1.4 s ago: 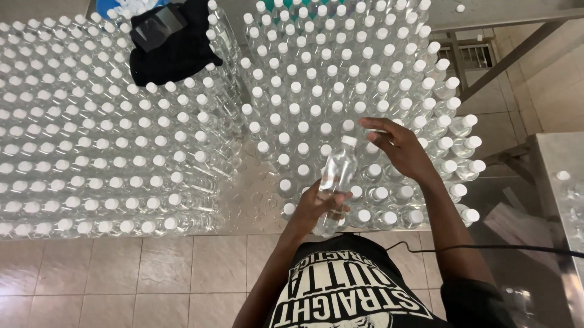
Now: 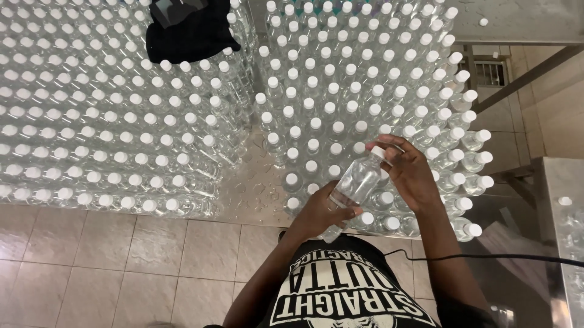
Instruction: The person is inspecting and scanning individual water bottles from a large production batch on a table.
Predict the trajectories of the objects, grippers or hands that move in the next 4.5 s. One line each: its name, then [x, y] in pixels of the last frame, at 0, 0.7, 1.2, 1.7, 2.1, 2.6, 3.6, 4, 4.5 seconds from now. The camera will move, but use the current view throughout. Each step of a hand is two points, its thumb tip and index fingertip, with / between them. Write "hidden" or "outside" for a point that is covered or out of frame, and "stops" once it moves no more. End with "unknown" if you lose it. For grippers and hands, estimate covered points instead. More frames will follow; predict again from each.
clear water bottle with white cap: [354, 189] [358, 195] [358, 201] [362, 219] [356, 221] [349, 234] [345, 221] [328, 208] [232, 208]
left hand: [358, 212]/[353, 186] [354, 211]/[365, 199] [336, 203]/[359, 213] [333, 214]/[390, 244] [338, 218]/[374, 238] [330, 227]/[380, 253] [344, 234]/[353, 224] [333, 237]/[315, 204] [250, 219]/[225, 197]
right hand: [384, 151]/[378, 135] [403, 145]/[381, 132] [405, 155]/[391, 142] [427, 174]/[409, 155] [414, 172]/[404, 165] [415, 190]/[398, 174] [389, 179]/[381, 166] [361, 168]/[351, 159] [230, 189]/[226, 165]

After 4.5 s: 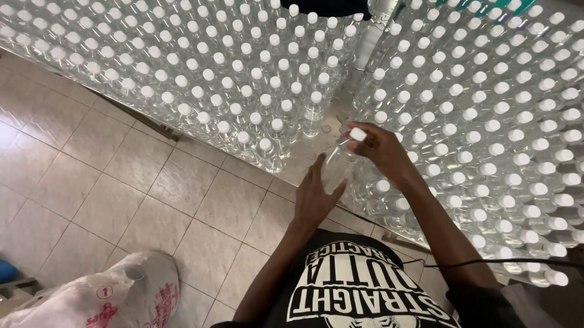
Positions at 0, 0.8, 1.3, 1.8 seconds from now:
clear water bottle with white cap: [339, 164] [300, 132] stops
clear water bottle with white cap: [374, 128] [374, 128] [374, 128] [349, 140]
left hand: [347, 182]/[324, 153] [309, 150]/[307, 152] [354, 152]/[346, 128] [362, 142]/[347, 123]
right hand: [348, 145]/[347, 122] [357, 135]/[354, 116] [494, 203]/[508, 194] [533, 244]/[549, 238]

